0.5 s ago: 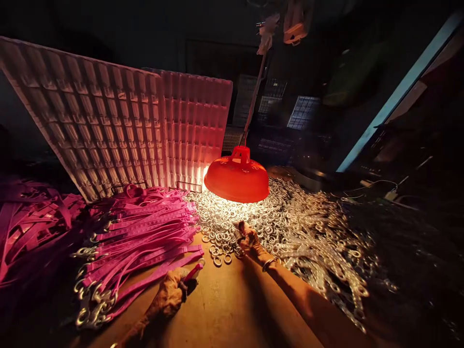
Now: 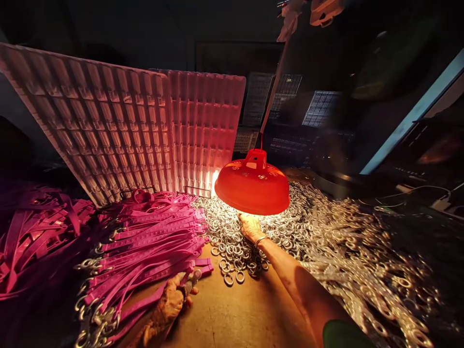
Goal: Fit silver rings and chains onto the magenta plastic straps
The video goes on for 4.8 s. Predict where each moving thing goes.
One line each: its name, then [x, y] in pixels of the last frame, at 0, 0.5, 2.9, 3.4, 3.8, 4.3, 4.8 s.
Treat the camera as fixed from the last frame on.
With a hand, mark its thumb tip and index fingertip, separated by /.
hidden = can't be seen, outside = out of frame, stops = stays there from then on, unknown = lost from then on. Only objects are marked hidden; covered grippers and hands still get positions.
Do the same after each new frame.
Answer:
silver chain with rings: hidden [251, 247] [229, 302] outside outside outside outside
right hand: [244, 224]/[238, 223] [249, 248]/[247, 252] [224, 298]/[230, 305] outside outside outside outside

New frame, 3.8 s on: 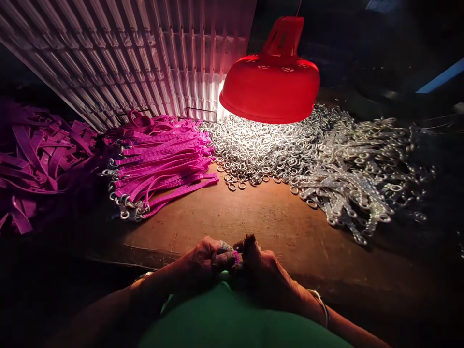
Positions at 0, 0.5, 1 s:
magenta plastic strap: [236, 257] [187, 280] [238, 257]
left hand: [240, 255]/[230, 273] [243, 252]/[227, 258] [242, 256]/[235, 266]
right hand: [236, 259]/[232, 254] [237, 262]/[238, 255] [238, 267]/[243, 262]

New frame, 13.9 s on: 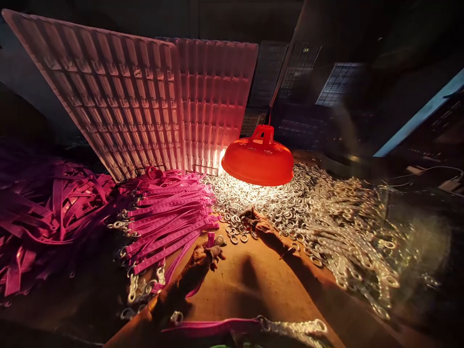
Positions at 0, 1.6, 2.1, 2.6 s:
magenta plastic strap: [197, 284] [195, 295] [199, 288] [204, 279]
silver chain with rings: [250, 218] [223, 256] [256, 267] hidden
left hand: [223, 247]/[226, 252] [223, 259]/[218, 265] unknown
right hand: [245, 222]/[241, 219] [228, 257]/[224, 258] [233, 226]/[234, 231] unknown

